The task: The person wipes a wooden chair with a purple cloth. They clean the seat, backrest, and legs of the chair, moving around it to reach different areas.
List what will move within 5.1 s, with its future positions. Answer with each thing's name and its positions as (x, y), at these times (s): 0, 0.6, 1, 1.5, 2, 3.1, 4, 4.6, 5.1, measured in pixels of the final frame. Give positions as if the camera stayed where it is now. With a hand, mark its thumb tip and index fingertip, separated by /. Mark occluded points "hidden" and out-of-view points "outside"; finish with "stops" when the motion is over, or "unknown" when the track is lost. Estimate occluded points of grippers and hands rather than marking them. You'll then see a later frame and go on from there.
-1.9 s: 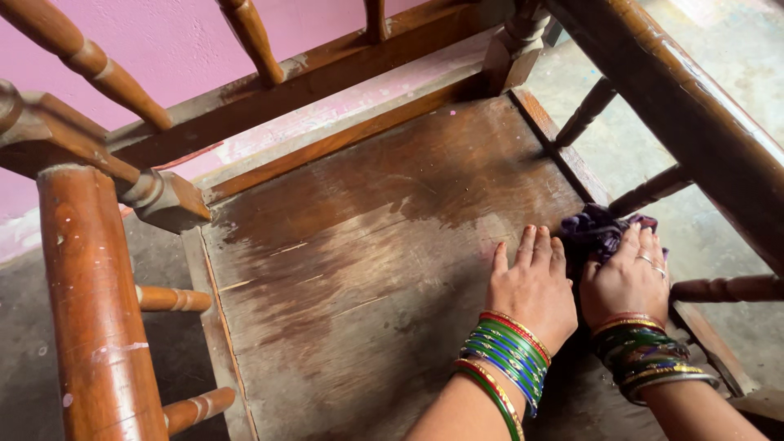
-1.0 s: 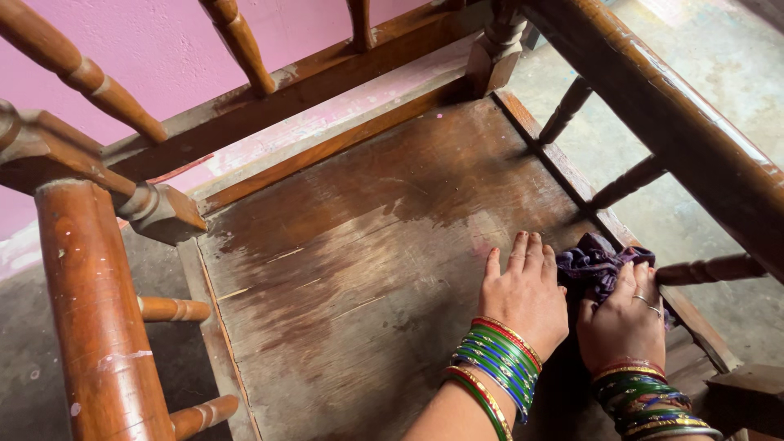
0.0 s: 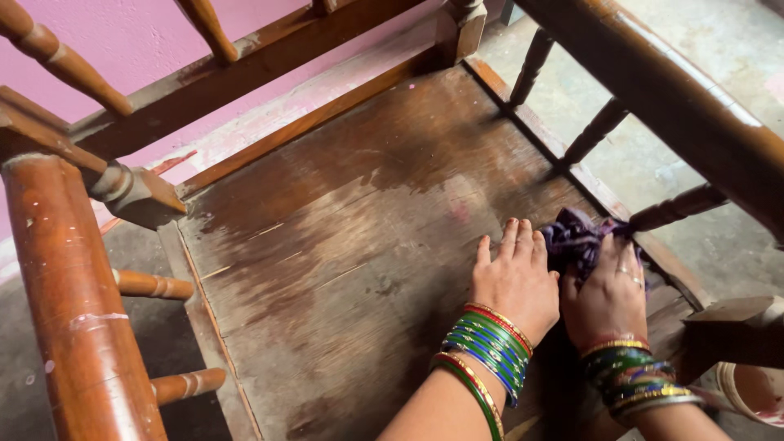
purple cloth: (588, 243) (651, 262) (654, 231) (652, 259) (655, 279) (619, 297) (647, 265) (631, 295) (604, 299)
left hand: (555, 278)/(535, 231) (648, 281)/(591, 227) (656, 280)/(603, 226) (665, 293)/(602, 234) (661, 307)/(598, 245) (629, 326)/(575, 268) (624, 305)/(568, 255) (607, 322)/(551, 267) (557, 327)/(510, 277)
right hand: (572, 269)/(611, 229) (659, 296)/(700, 250) (610, 230)/(719, 211) (644, 284)/(691, 242) (640, 300)/(695, 273) (603, 328)/(614, 307) (598, 275)/(684, 268) (580, 314)/(660, 287) (553, 310)/(599, 282)

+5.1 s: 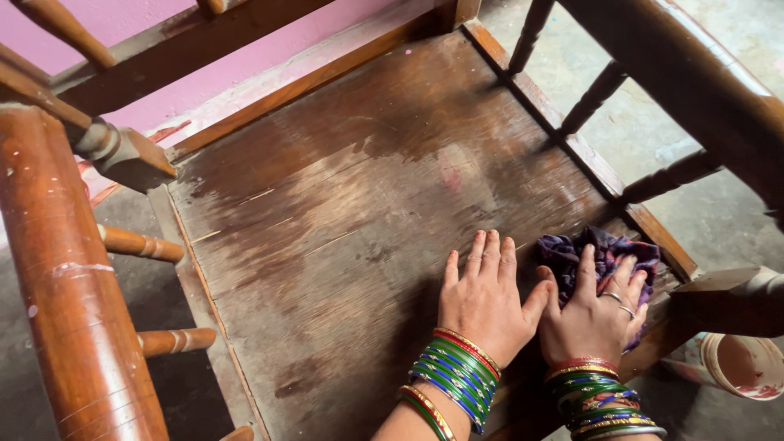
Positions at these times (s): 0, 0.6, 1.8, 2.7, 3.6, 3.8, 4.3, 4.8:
purple cloth: (597, 261) (562, 251) (414, 273) (446, 172) (345, 207) (329, 210) (311, 181) (381, 126)
left hand: (547, 285)/(502, 236) (474, 269)/(448, 228) (397, 275)/(371, 235) (388, 246)/(357, 210) (320, 248)/(299, 216) (308, 244)/(287, 215) (293, 216)/(266, 190) (316, 183)/(290, 156)
right hand: (544, 272)/(592, 245) (524, 263)/(558, 236) (378, 313)/(385, 267) (413, 194)/(432, 154) (327, 246)/(321, 213) (310, 255)/(305, 219) (314, 206)/(314, 191) (371, 135)/(389, 105)

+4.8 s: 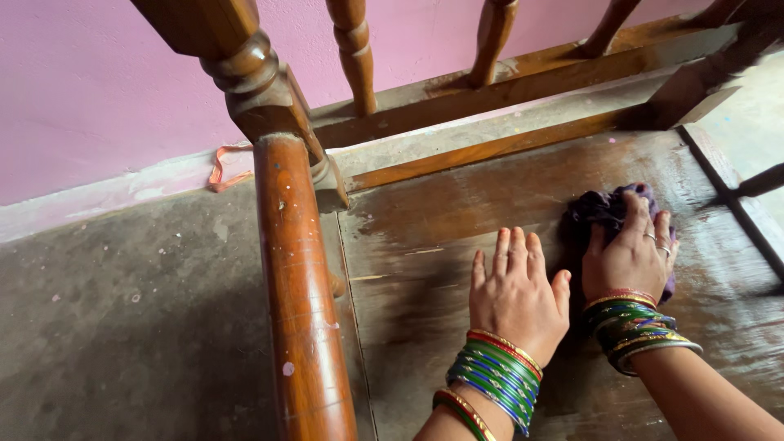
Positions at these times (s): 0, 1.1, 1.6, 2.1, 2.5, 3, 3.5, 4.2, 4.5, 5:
purple cloth: (610, 217) (494, 222) (533, 196) (560, 196) (507, 191) (478, 189) (462, 184) (432, 190) (422, 191) (416, 204)
left hand: (564, 273)/(529, 231) (491, 262)/(458, 233) (495, 258)/(460, 230) (497, 258)/(455, 232) (466, 254)/(434, 232) (442, 247)/(405, 226) (435, 245)/(395, 229) (428, 249)/(387, 234) (432, 243)/(391, 230) (427, 266)/(382, 254)
right hand: (596, 224)/(625, 198) (467, 253)/(470, 219) (535, 216)/(535, 194) (518, 196)/(561, 172) (469, 202)/(495, 170) (442, 210)/(458, 174) (429, 212)/(437, 173) (404, 227)/(398, 187) (402, 226)/(386, 186) (390, 248)/(369, 212)

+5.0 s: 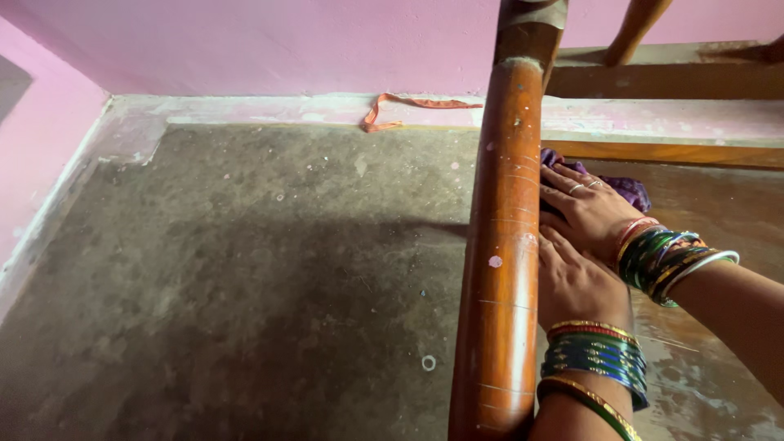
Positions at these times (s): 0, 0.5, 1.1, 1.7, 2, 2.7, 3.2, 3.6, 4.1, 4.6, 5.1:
purple cloth: (590, 184) (586, 196) (592, 220) (589, 227) (587, 225) (589, 240) (601, 277) (599, 314) (587, 312) (596, 356) (594, 417)
left hand: (589, 249)/(540, 222) (576, 274)/(531, 244) (569, 302)/(523, 266) (580, 307)/(523, 275) (578, 301)/(522, 270) (581, 321)/(529, 289) (578, 361)/(522, 329) (579, 393)/(528, 353) (576, 404)/(520, 371) outside/(511, 408) outside
right hand: (542, 222)/(531, 179) (533, 236)/(517, 201) (535, 266)/(516, 241) (532, 271)/(511, 241) (530, 264)/(518, 220) (542, 280)/(521, 241) (547, 320)/(526, 288) (549, 364)/(524, 320) (552, 359)/(523, 320) (551, 396)/(524, 356) outside/(518, 419)

